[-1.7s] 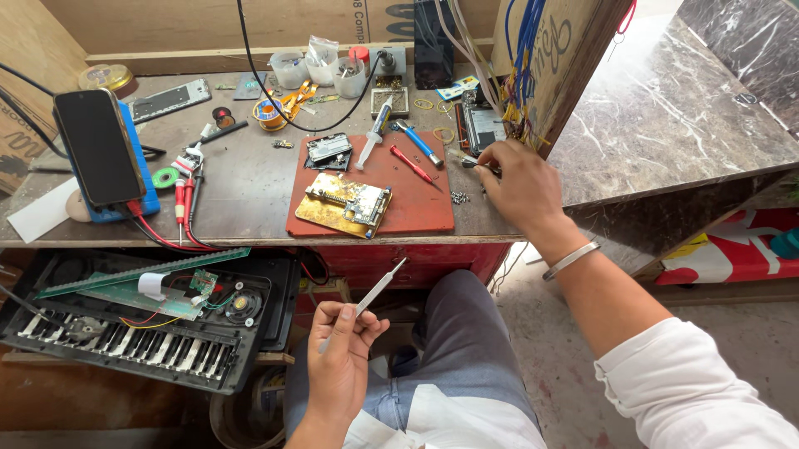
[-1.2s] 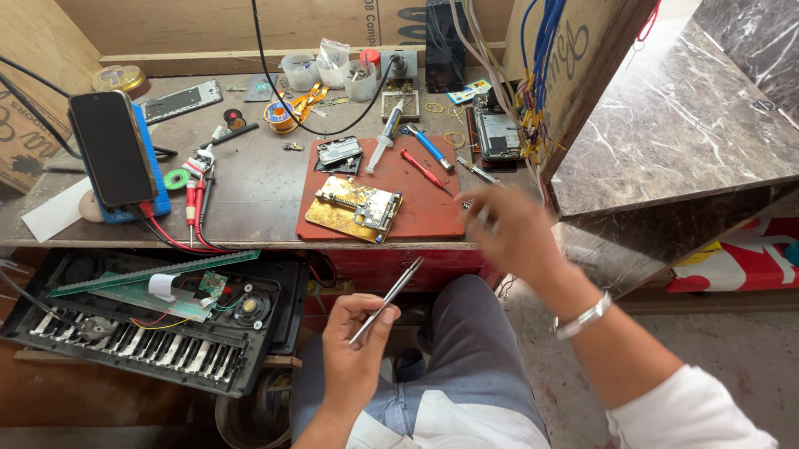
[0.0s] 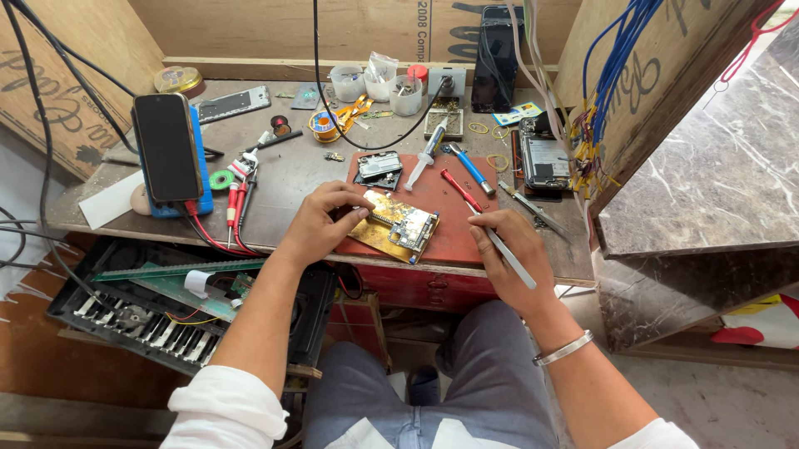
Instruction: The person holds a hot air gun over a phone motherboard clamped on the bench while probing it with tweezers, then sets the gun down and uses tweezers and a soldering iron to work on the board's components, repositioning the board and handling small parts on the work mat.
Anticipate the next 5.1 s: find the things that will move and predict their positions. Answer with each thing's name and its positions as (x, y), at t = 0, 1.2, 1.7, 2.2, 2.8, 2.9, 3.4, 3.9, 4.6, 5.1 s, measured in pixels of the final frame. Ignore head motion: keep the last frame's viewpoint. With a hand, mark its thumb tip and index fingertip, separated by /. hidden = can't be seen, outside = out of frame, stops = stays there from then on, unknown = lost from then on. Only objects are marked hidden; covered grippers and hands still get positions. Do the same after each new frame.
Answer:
left hand: (364, 214)/(368, 206) (366, 212)/(366, 208) (368, 211)/(357, 207) (361, 210)/(356, 193) (358, 210)/(349, 182) (359, 209)/(352, 184) (360, 211)/(345, 189) (362, 213)/(355, 192) (366, 216)/(368, 203) (381, 246)/(395, 180)

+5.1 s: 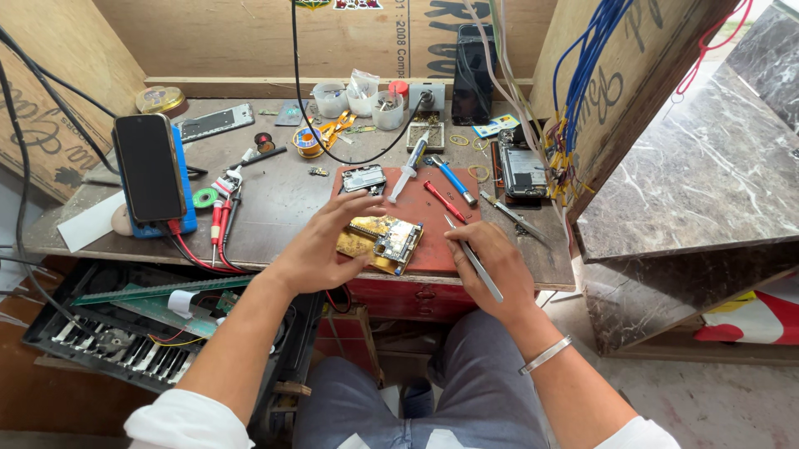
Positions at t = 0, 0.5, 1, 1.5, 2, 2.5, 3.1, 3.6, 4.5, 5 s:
phone motherboard: (398, 241) (402, 241) (402, 241) (406, 238) (306, 183) (317, 196) (313, 199) (313, 199) (413, 214) (425, 221)
left hand: (366, 258)/(378, 193) (375, 265)/(414, 192) (378, 264)/(414, 187) (385, 258)/(398, 171) (284, 205)/(300, 152) (299, 220)/(312, 161) (296, 222)/(308, 163) (295, 221)/(308, 163) (410, 248)/(403, 173) (420, 248)/(422, 183)

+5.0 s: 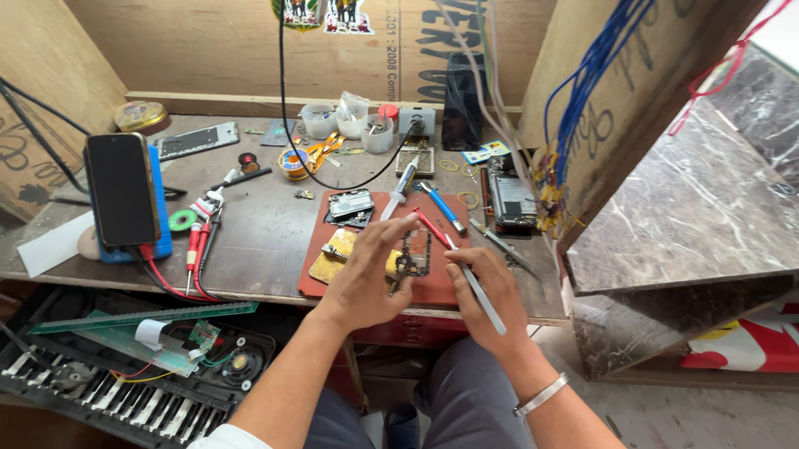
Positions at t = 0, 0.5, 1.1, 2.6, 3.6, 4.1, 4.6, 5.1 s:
phone motherboard: (413, 253) (411, 254) (415, 261) (429, 258) stops
left hand: (408, 280)/(411, 214) (408, 282)/(410, 220) (410, 287)/(415, 225) (413, 281)/(405, 256) (413, 282)/(408, 265) (419, 285)/(408, 252) stops
right hand: (451, 266)/(451, 254) (447, 268)/(446, 256) (425, 296)/(445, 265) (431, 293)/(462, 266) stops

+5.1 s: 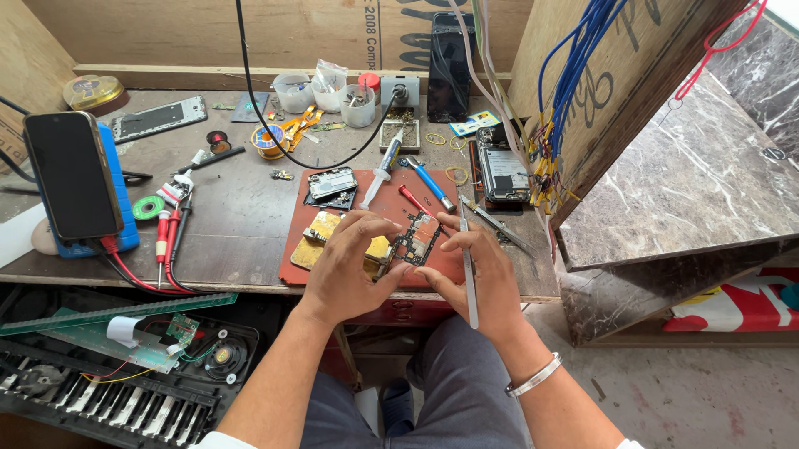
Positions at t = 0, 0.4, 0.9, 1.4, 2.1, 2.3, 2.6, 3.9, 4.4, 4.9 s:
steel tweezers: (468, 266) (466, 266) (465, 263) (472, 262) (471, 262) (469, 262) (468, 262) (512, 257) (537, 223) (573, 229)
left hand: (407, 266)/(397, 227) (408, 264)/(399, 223) (404, 261)/(401, 213) (394, 241)/(392, 201) (395, 237)/(399, 220) (394, 235)/(400, 222) (392, 235)/(399, 223) (370, 229)/(374, 223) (370, 231)/(376, 226) (373, 233)/(379, 228)
right hand: (420, 274)/(449, 244) (421, 272)/(448, 245) (419, 270)/(448, 243) (433, 256)/(455, 243) (447, 249)/(457, 249) (445, 249)/(457, 249) (445, 249)/(458, 248) (496, 231)/(499, 213) (522, 219)/(516, 209) (537, 210)/(535, 205)

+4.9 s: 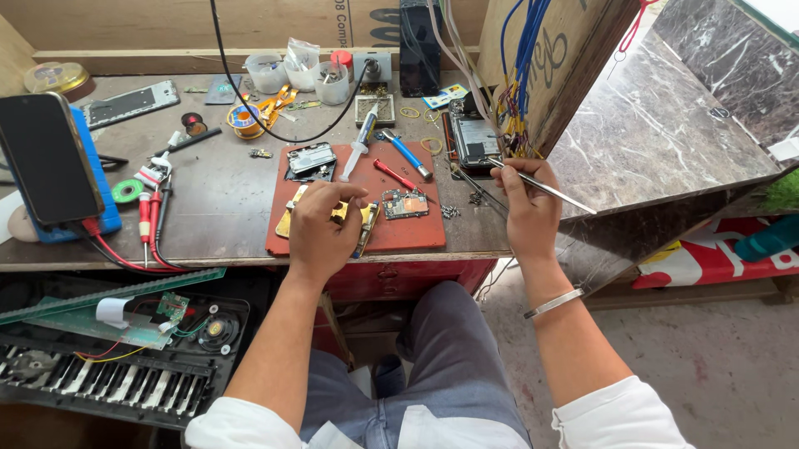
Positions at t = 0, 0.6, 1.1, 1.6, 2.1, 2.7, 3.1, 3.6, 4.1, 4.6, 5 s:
steel tweezers: (542, 186) (496, 204) (484, 202) (471, 189) (475, 192) (482, 187) (475, 199) stops
right hand: (508, 171)/(507, 167) (485, 203)/(483, 181) (475, 186)/(473, 175) (460, 176)/(461, 167) (458, 181)/(460, 170) (460, 179)/(465, 164) (458, 186)/(457, 178) stops

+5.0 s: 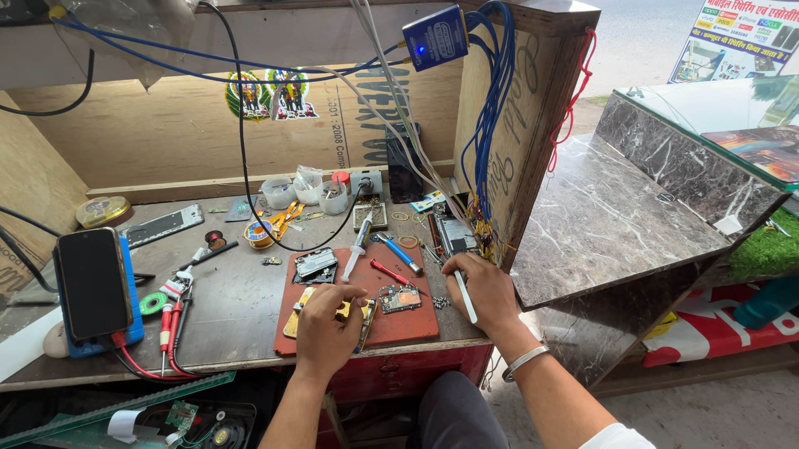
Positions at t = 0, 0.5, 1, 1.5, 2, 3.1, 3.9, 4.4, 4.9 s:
steel tweezers: (462, 286) (469, 285) (499, 293) (479, 307) (479, 307) (451, 277) stops
right hand: (449, 278)/(448, 270) (454, 274)/(451, 266) (473, 272)/(466, 264) (469, 298)/(468, 284) (471, 296)/(468, 283) (443, 263)/(443, 255) (441, 267)/(442, 258) stops

